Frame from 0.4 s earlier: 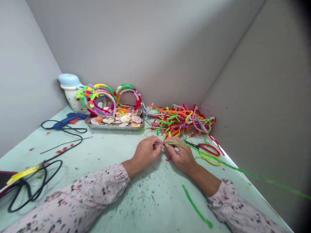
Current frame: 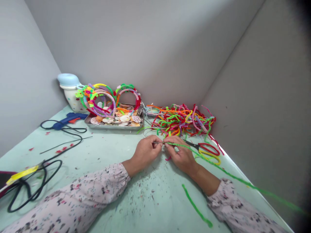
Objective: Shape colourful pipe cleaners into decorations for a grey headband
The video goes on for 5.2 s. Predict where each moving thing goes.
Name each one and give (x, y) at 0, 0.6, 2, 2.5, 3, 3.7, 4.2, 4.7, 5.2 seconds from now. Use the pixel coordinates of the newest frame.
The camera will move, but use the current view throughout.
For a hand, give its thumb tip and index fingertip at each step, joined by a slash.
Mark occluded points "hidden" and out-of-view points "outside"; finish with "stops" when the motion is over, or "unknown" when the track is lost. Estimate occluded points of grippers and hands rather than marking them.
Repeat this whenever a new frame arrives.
grey headband: (159, 144) (157, 141) (155, 132) (156, 139) (158, 141) (158, 141) (159, 141) (159, 142) (159, 145)
long green pipe cleaner: (226, 173) (189, 180) (177, 185) stops
left hand: (160, 145)/(163, 145) (161, 144)/(163, 145) (160, 135)/(157, 142) (164, 140)/(163, 143) (164, 143)/(163, 144) (163, 144)/(162, 144) (162, 145)/(161, 144) stops

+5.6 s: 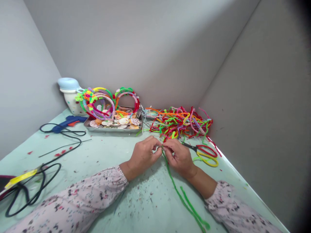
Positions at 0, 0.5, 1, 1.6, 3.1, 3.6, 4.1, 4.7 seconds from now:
grey headband: (157, 148) (159, 144) (167, 125) (176, 121) (151, 129) (144, 126) (140, 122) (139, 121)
long green pipe cleaner: (174, 186) (175, 186) (173, 185) (131, 150) (121, 146) (120, 131) (117, 130) (117, 128)
left hand: (158, 148)/(161, 147) (159, 147)/(161, 143) (168, 152)/(164, 141) (146, 132)/(150, 129) (161, 142)/(161, 151) (155, 138)/(155, 146) (150, 134)/(151, 141) (149, 132)/(149, 139)
right hand: (166, 149)/(162, 147) (166, 148)/(162, 146) (176, 139)/(174, 138) (180, 137)/(178, 137) (165, 147)/(160, 144) (166, 151)/(165, 142) outside (158, 178)/(153, 168)

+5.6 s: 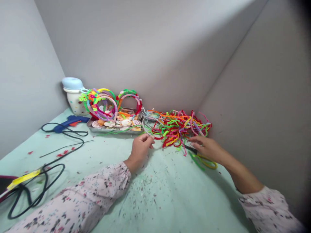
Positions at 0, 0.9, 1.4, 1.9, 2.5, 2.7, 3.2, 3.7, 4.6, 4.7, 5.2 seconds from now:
grey headband: (144, 124) (155, 130) (153, 133) (154, 134) (154, 135) (155, 136) (158, 132) stops
long green pipe cleaner: (121, 130) (135, 132) (139, 135) (141, 135) (139, 135) (139, 136) (141, 135) (143, 136) stops
short red pipe cleaner: (191, 140) (168, 146) (169, 148) (165, 148) (165, 149) (164, 148) stops
left hand: (154, 136)/(154, 143) (163, 143)/(164, 152) (161, 141)/(160, 151) (163, 144)/(162, 153) (163, 145)/(161, 151) (163, 146)/(162, 151) (164, 144)/(163, 150) (163, 144)/(161, 149) (162, 142)/(162, 149) stops
right hand: (192, 144)/(189, 144) (168, 149)/(164, 146) (166, 151)/(164, 145) (166, 150)/(164, 148) (166, 152)/(164, 150) (167, 153)/(164, 151) (167, 150)/(166, 149) (167, 150)/(165, 149) (167, 149)/(166, 148) (167, 149)/(166, 148) (165, 149)/(164, 146)

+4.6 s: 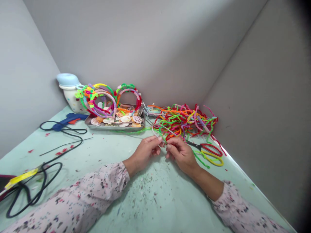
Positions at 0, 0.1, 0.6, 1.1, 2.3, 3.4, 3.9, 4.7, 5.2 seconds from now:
grey headband: (159, 127) (159, 127) (159, 126) (158, 127) (157, 125) (163, 145) stops
long green pipe cleaner: (143, 131) (143, 131) (142, 130) (146, 130) (157, 129) (137, 134) stops
short red pipe cleaner: (164, 144) (164, 144) (164, 143) (166, 143) (171, 145) (174, 145) stops
left hand: (163, 138)/(163, 145) (163, 138)/(163, 145) (163, 138)/(162, 144) (160, 139)/(161, 137) (163, 148)/(176, 142) (164, 146)/(167, 147) (164, 146)/(167, 150) stops

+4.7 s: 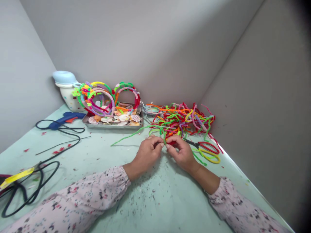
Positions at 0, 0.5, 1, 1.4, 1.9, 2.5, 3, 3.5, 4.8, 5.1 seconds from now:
grey headband: (161, 144) (161, 144) (162, 143) (162, 144) (162, 144) (162, 129) (160, 130) (164, 145) stops
long green pipe cleaner: (135, 133) (134, 133) (135, 135) (135, 135) (134, 136) (138, 146) (139, 151) (134, 154) stops

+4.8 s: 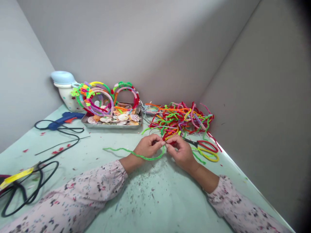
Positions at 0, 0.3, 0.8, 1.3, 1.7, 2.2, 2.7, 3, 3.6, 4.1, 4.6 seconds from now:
grey headband: (163, 144) (163, 144) (163, 143) (163, 143) (163, 143) (162, 143) (162, 143) (162, 143) (162, 143) (160, 129) (158, 128)
long green pipe cleaner: (135, 155) (134, 154) (135, 154) (126, 172) (126, 171) (127, 173) (127, 175) (128, 176) (128, 177) (120, 197) (117, 198)

